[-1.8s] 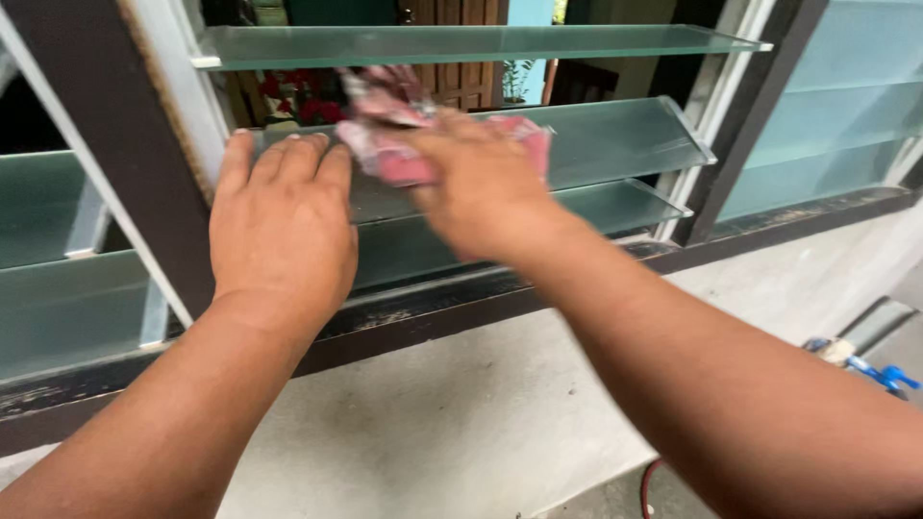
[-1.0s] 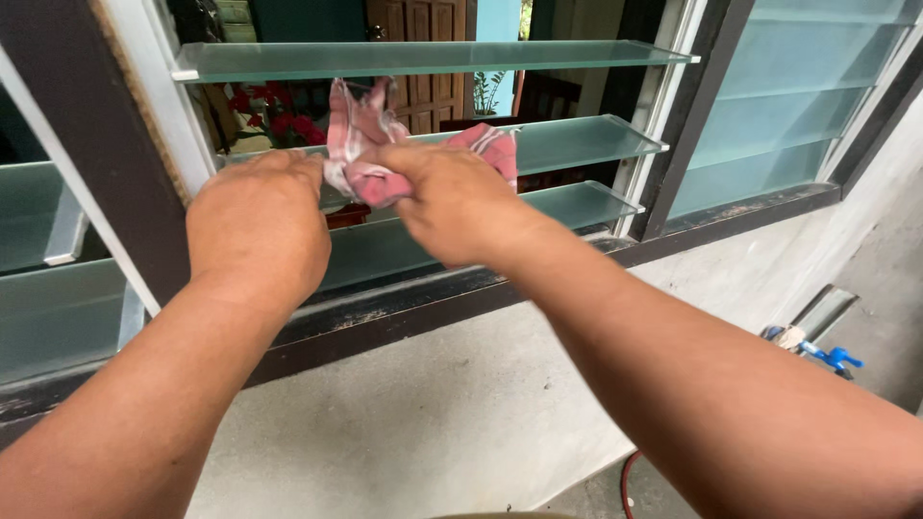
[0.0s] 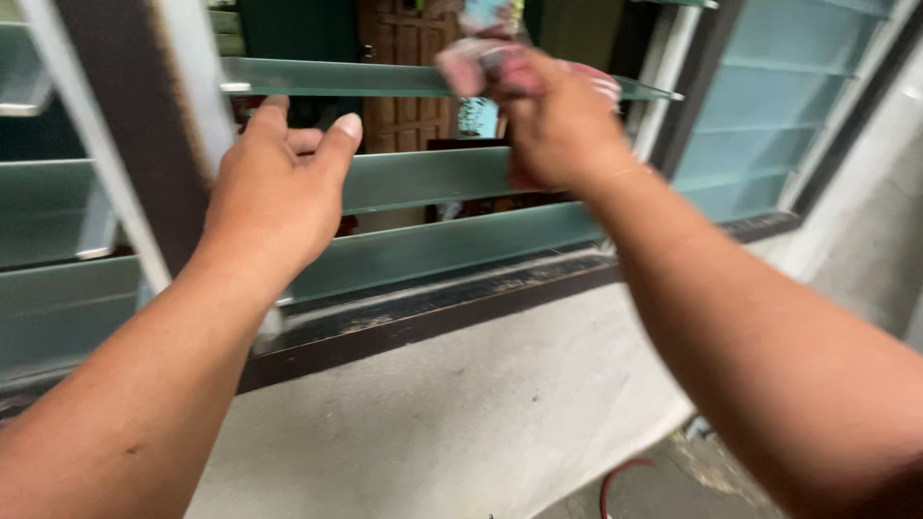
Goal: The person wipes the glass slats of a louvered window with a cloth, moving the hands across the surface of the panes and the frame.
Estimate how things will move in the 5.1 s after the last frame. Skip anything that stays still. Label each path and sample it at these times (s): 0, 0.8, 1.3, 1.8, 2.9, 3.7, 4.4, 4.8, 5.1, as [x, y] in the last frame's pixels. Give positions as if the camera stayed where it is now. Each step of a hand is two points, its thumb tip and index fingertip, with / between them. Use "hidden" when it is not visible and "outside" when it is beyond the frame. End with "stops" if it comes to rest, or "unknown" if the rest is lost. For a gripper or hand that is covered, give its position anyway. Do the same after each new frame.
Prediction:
pink plaid cloth: [502, 69] [284, 40] [619, 74] [389, 54] [378, 163] [755, 235] [804, 158] [800, 94] [863, 95]
left hand: [350, 124]/[282, 96] [184, 64]/[247, 83] [209, 83]/[254, 94] [209, 67]/[273, 83] [305, 235]/[293, 161] [631, 268]/[627, 237] [738, 193]/[761, 133] [728, 198]/[748, 133] [728, 202]/[745, 146]
right hand: [517, 100]/[512, 56] [302, 79]/[282, 54] [601, 81]/[615, 110] [374, 104]/[354, 52] [356, 227]/[328, 181] [809, 197]/[796, 189] [780, 157]/[769, 150] [772, 109]/[798, 73] [840, 113]/[857, 85]

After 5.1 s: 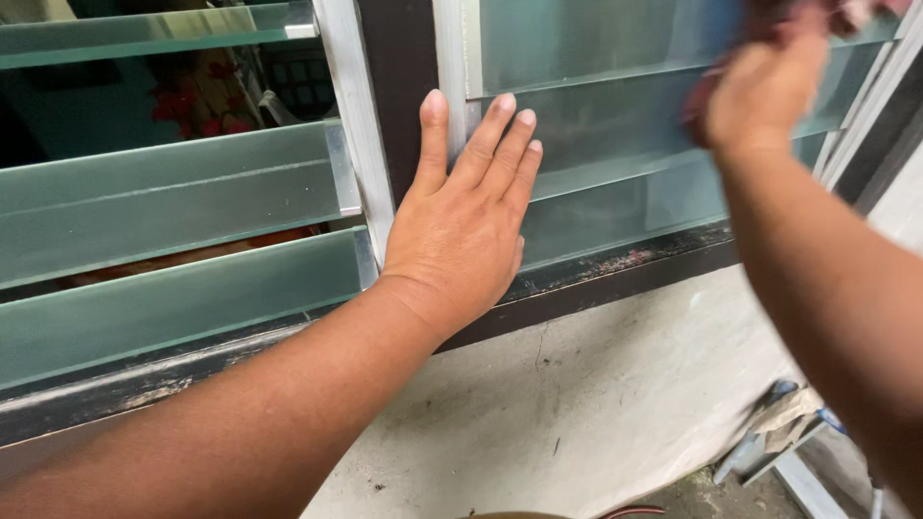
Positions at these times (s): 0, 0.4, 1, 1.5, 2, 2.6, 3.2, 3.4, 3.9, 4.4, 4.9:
pink plaid cloth: [786, 36] [688, 91] [818, 160] [568, 269] outside outside outside outside outside outside [639, 56]
left hand: [513, 233]/[528, 144] [519, 256]/[530, 161] [504, 275]/[520, 180] [514, 246]/[526, 169] [475, 186]/[474, 102] [500, 151]/[501, 19] [489, 153]/[474, 38] [477, 173]/[466, 59] [471, 177]/[455, 73] [447, 224]/[449, 107] [474, 236]/[494, 127]
right hand: [752, 69]/[778, 19] [572, 152]/[594, 104] [761, 146]/[759, 145] [616, 231]/[583, 237] [506, 83]/outside [590, 38]/outside outside outside [524, 54]/outside [608, 35]/outside [546, 120]/[585, 69]

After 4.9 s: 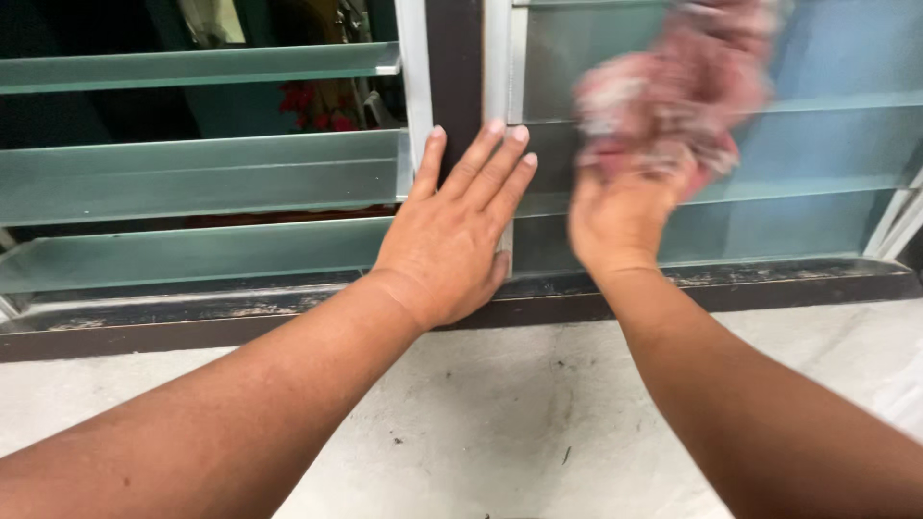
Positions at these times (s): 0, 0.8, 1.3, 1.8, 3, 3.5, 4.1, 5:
pink plaid cloth: [678, 101] outside [713, 217] [586, 244] outside outside [584, 28] [550, 299]
left hand: [499, 255]/[525, 158] [516, 277]/[537, 187] [523, 310]/[544, 228] [522, 312]/[551, 220] [591, 233]/[620, 143] [562, 231]/[574, 155] [458, 243]/[440, 131] [411, 334]/[404, 276]
right hand: [583, 154]/[625, 109] [836, 209]/[919, 157] [661, 258]/[677, 244] [585, 297]/[562, 270] [900, 31]/outside [688, 20]/outside [515, 30]/outside [533, 317]/[527, 286]

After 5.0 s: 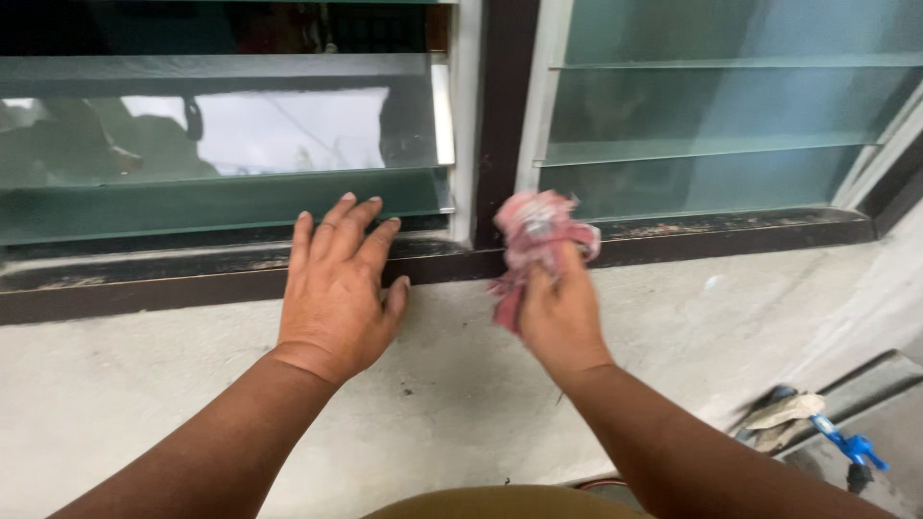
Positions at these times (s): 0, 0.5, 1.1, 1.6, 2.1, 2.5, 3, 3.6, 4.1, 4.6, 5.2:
pink plaid cloth: [541, 245] [422, 250] [416, 263] [326, 274] [631, 275] [596, 231] [819, 189] [779, 75] [623, 81] [548, 45] [555, 0]
left hand: [400, 281]/[391, 220] [377, 319]/[365, 249] [346, 325]/[329, 251] [300, 345]/[260, 287] [484, 298]/[487, 249] [574, 275]/[586, 220] [592, 296]/[600, 221] [584, 302]/[584, 225] [485, 185]/[466, 64] [406, 132]/outside [399, 182]/[359, 55]
right hand: [523, 263]/[517, 232] [395, 290]/[383, 234] [405, 260]/[418, 238] [325, 303]/[292, 256] [603, 273]/[602, 228] [588, 268]/[588, 220] [840, 196]/[832, 172] [712, 120]/[760, 56] [565, 120]/[590, 47] [486, 102]/outside [506, 70]/outside

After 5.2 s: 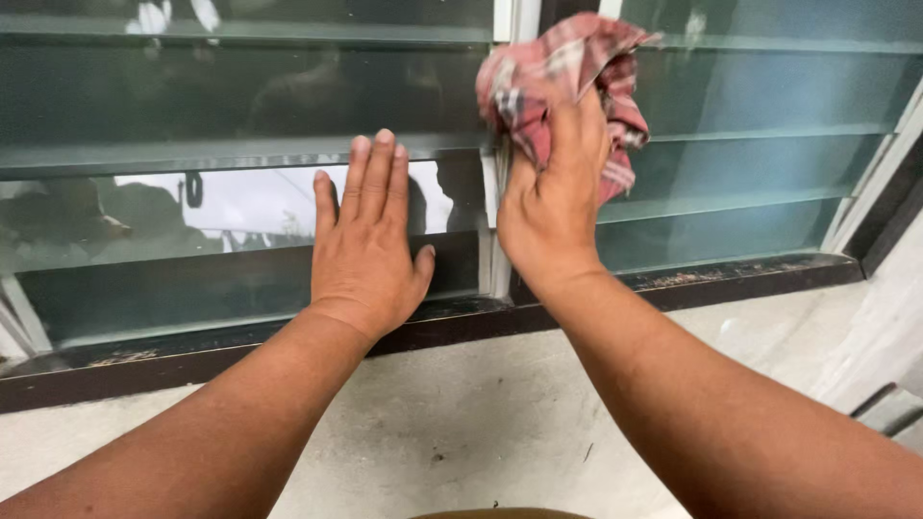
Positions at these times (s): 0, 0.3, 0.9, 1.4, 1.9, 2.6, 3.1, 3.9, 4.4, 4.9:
pink plaid cloth: [565, 101] [505, 66] [432, 99] [327, 172] [489, 258] outside hidden hidden hidden hidden
frosted glass slat: [238, 209] [253, 211] [358, 187] [387, 179] [387, 179] [387, 179] hidden hidden hidden hidden
frosted glass slat: [238, 101] [192, 103] [316, 87] [316, 87] [316, 87] hidden hidden hidden hidden hidden
frosted glass slat: [245, 291] [269, 289] [356, 259] [356, 259] [356, 259] [356, 259] hidden hidden hidden hidden
left hand: [429, 251]/[397, 147] [430, 260]/[409, 163] [272, 297]/[209, 205] [294, 311]/[231, 234] [269, 397]/[212, 327] outside unknown
right hand: [525, 154]/[536, 80] [452, 136]/[438, 41] [357, 173]/[347, 83] [319, 255]/[262, 198] [439, 310]/[430, 257] [22, 517]/outside unknown

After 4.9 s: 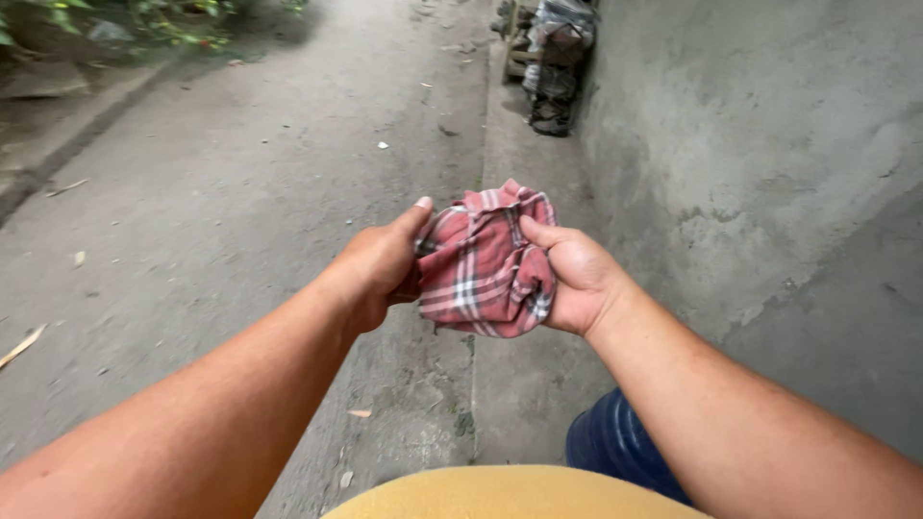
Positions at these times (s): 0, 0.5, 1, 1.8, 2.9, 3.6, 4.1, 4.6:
pink plaid cloth: [485, 262] [546, 277] [555, 282] [691, 505] hidden hidden hidden hidden
left hand: [426, 203]/[446, 238] [522, 203]/[526, 242] [537, 210]/[539, 252] [719, 379]/[690, 419] unknown
right hand: [520, 215]/[472, 225] [572, 244]/[535, 253] [586, 246]/[547, 256] [756, 458]/[676, 448] unknown

